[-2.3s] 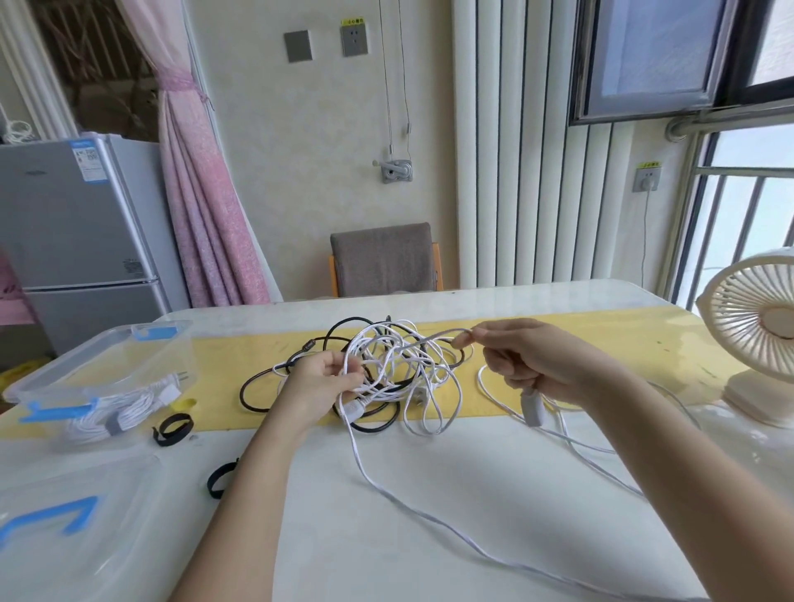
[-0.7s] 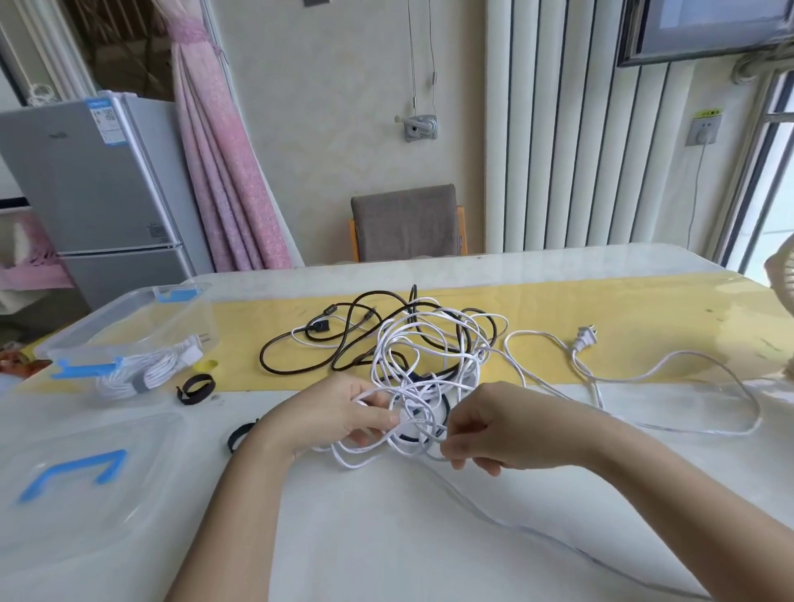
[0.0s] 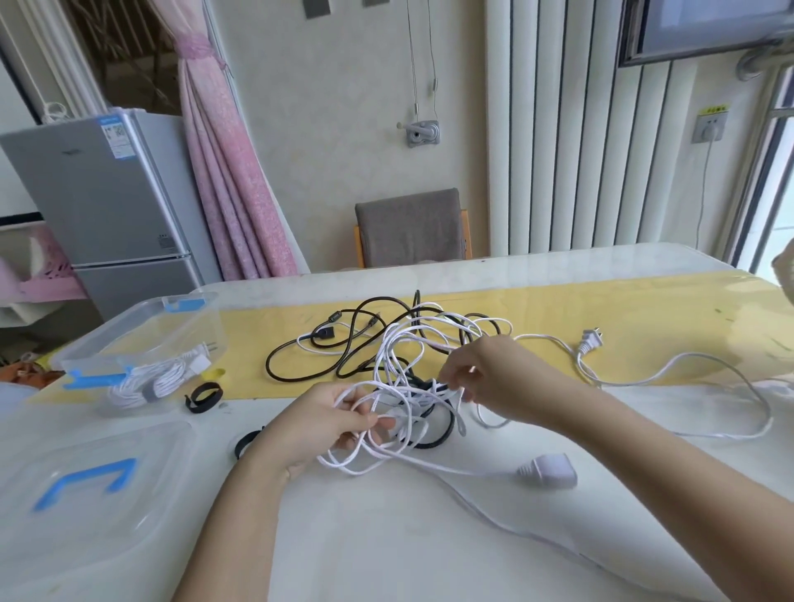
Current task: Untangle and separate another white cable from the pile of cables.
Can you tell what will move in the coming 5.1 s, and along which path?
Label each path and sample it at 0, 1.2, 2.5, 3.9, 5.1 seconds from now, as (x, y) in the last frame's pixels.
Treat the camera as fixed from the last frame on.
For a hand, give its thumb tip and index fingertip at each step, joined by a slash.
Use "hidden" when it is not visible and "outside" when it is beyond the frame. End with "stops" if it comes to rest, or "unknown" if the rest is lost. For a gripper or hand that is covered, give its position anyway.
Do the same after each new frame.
tangled white extension cables: (412, 387) (441, 358) (424, 373) (433, 365) (453, 360)
left hand: (373, 422)/(363, 419) (315, 407)/(345, 413) (387, 402)/(377, 396) (415, 343)/(402, 343) (399, 338)/(398, 353)
right hand: (471, 371)/(443, 384) (524, 294)/(521, 299) (446, 345)/(441, 364) (454, 325)/(451, 351) (518, 279)/(499, 287)

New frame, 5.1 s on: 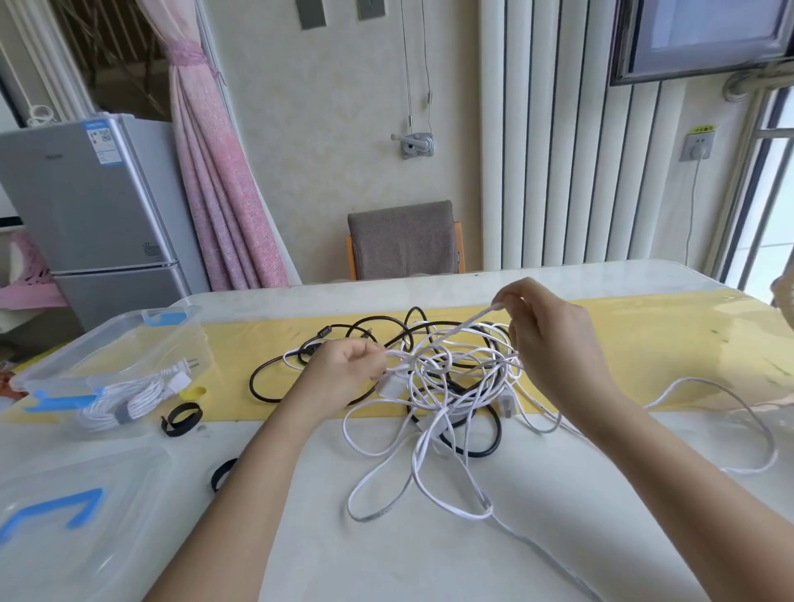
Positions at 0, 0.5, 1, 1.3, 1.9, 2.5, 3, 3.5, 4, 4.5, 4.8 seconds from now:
tangled white extension cables: (447, 385) (437, 401) (454, 397) (454, 392) (436, 398) (450, 396) (430, 390) (461, 402) (460, 401) (448, 391) (451, 390)
left hand: (390, 360)/(388, 376) (410, 355)/(416, 371) (437, 414)/(449, 368) (428, 392)/(421, 353) (400, 344)/(379, 354) (410, 373)/(446, 327) (426, 374)/(438, 376) (478, 417)/(472, 386) (443, 409)/(469, 395) (352, 381)/(346, 370) (350, 351)/(354, 343)
right hand: (514, 300)/(495, 309) (443, 368)/(432, 373) (459, 335)/(468, 343) (483, 328)/(484, 340) (442, 376)/(438, 385) (473, 308)/(477, 339) (458, 345)/(486, 374) (497, 390)/(530, 409) (503, 372)/(528, 395) (642, 265)/(627, 267) (612, 356)/(612, 367)

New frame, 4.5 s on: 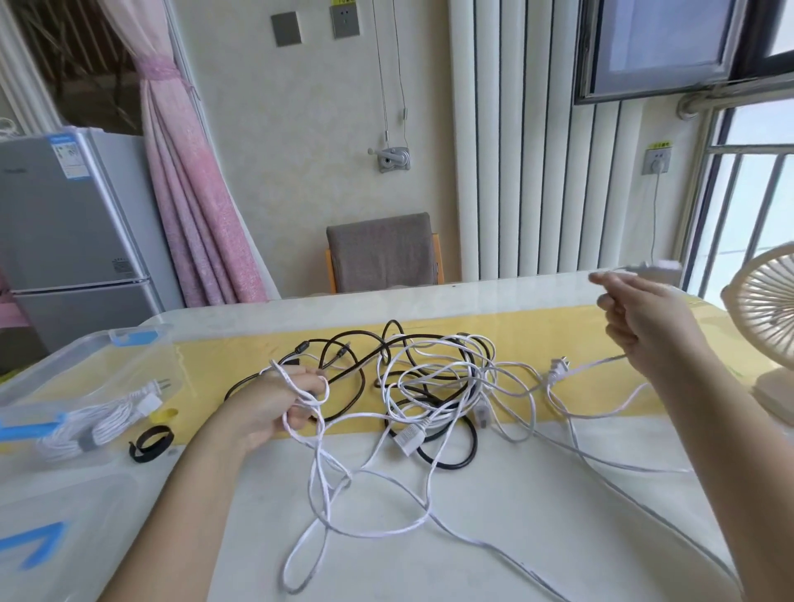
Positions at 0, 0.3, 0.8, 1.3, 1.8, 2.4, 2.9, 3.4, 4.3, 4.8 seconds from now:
tangled white extension cables: (424, 403) (427, 402) (419, 408) (425, 403) (433, 415) (422, 365) (425, 384) (405, 393) (424, 371) (416, 376)
left hand: (329, 397)/(322, 386) (327, 366)/(330, 359) (294, 394)/(304, 391) (400, 385)/(413, 363) (426, 407)/(407, 372) (401, 380)/(394, 386) (395, 370)/(415, 371) (381, 340)/(357, 370) (300, 324)/(279, 352) (267, 333)/(282, 343)
right hand: (605, 276)/(591, 279) (580, 364)/(580, 375) (460, 374)/(458, 378) (489, 386)/(467, 392) (424, 382)/(429, 362) (418, 279)/(410, 301) (401, 307)/(399, 326) (443, 324)/(444, 329) (474, 276)/(490, 275) (485, 248)/(515, 277)

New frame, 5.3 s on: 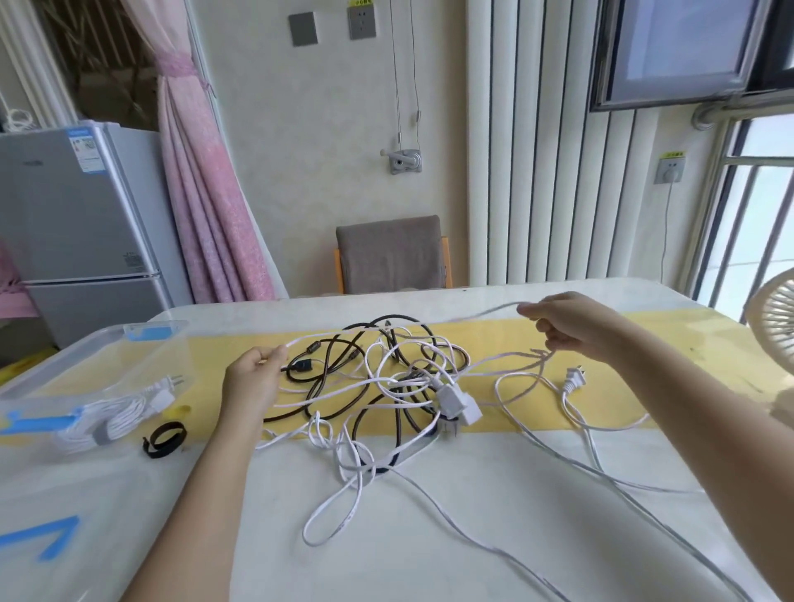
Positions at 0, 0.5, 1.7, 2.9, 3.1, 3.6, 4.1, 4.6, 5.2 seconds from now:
tangled white extension cables: (419, 387) (411, 391) (406, 396) (428, 386) (424, 374) (440, 396) (441, 386) (457, 378) (423, 374)
left hand: (282, 351)/(286, 363) (318, 330)/(337, 331) (408, 370)/(394, 389) (432, 400)/(402, 403) (411, 390)/(400, 390) (422, 446)/(428, 435) (407, 430)/(410, 412) (435, 383)/(415, 385) (334, 329)/(350, 343)
right hand: (515, 310)/(529, 323) (434, 410)/(454, 394) (423, 323)/(415, 306) (457, 381)/(463, 393) (487, 329)/(492, 336) (482, 351)/(483, 374) (492, 322)/(488, 342) (483, 308)/(471, 326) (498, 270)/(530, 296)

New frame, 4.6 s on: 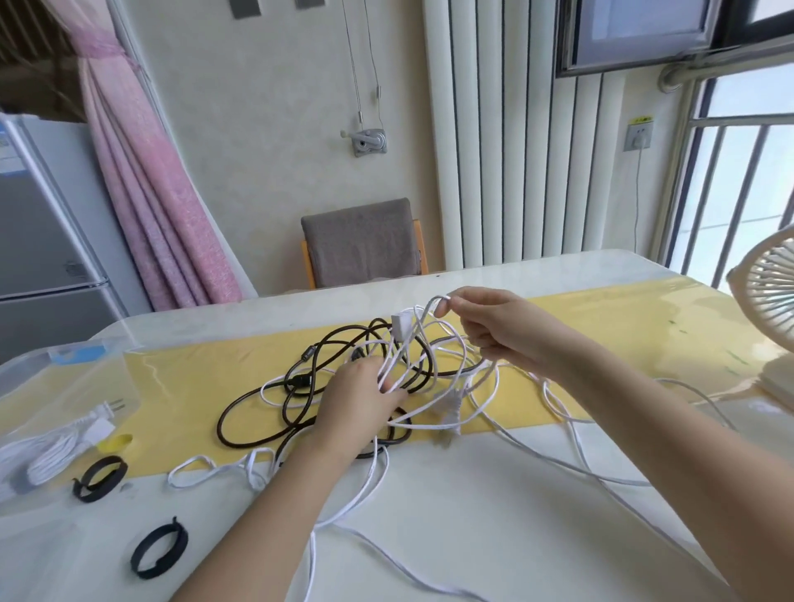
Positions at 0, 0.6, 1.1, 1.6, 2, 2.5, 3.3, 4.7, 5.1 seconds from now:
tangled white extension cables: (428, 379) (388, 380) (372, 394) (365, 391) (371, 409) (366, 410) (371, 430) (391, 425) (380, 411)
black cable: (335, 376) (335, 376) (335, 376) (335, 376) (335, 376) (335, 376) (321, 389) stops
left hand: (406, 385)/(383, 391) (287, 336)/(305, 351) (254, 345)/(235, 308) (321, 389)/(323, 420) (348, 399)/(355, 409) (345, 439)/(336, 405) (323, 393)/(314, 407) (386, 408)/(365, 411) (386, 394)/(368, 400)
right hand: (452, 299)/(439, 320) (463, 257)/(501, 284) (431, 355)/(418, 365) (349, 433)/(355, 403) (391, 454)/(406, 467) (343, 425)/(345, 407) (365, 421)/(426, 425) (455, 429)/(430, 428) (374, 412)/(394, 424)

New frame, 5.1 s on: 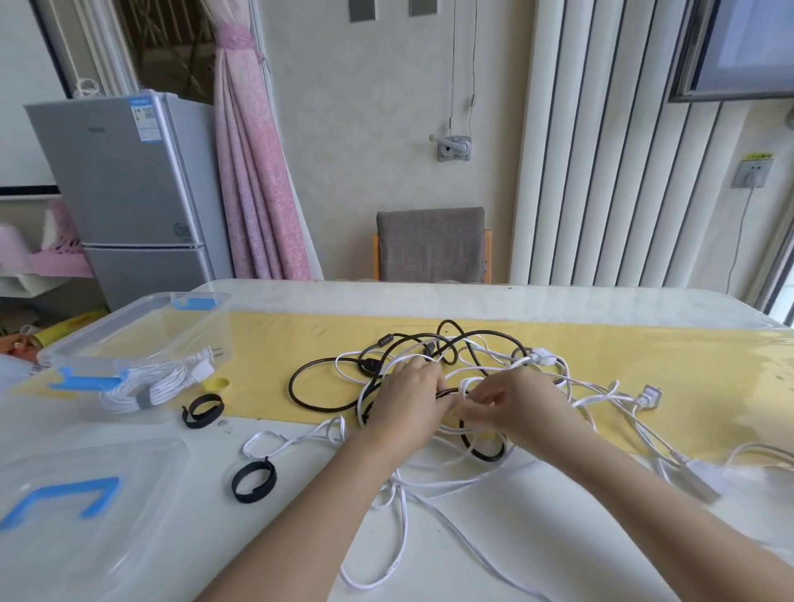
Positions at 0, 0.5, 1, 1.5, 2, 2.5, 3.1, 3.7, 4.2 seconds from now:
tangled white extension cables: (457, 403) (481, 388) (500, 392) (496, 405) (499, 411) (499, 408) (484, 404) (468, 404) (498, 397)
left hand: (461, 390)/(443, 391) (446, 365)/(428, 374) (443, 371)/(436, 366) (484, 384)/(486, 383) (500, 387)/(490, 382) (498, 401)/(484, 367) (488, 375)/(476, 326) (423, 344)/(434, 343) (450, 374)/(442, 364)
right hand: (454, 402)/(470, 418) (506, 405)/(522, 398) (523, 380)/(539, 441) (530, 360)/(524, 362) (532, 393)/(520, 388) (518, 361)/(528, 353) (478, 368)/(476, 363) (483, 371)/(494, 390) (570, 261)/(572, 264)

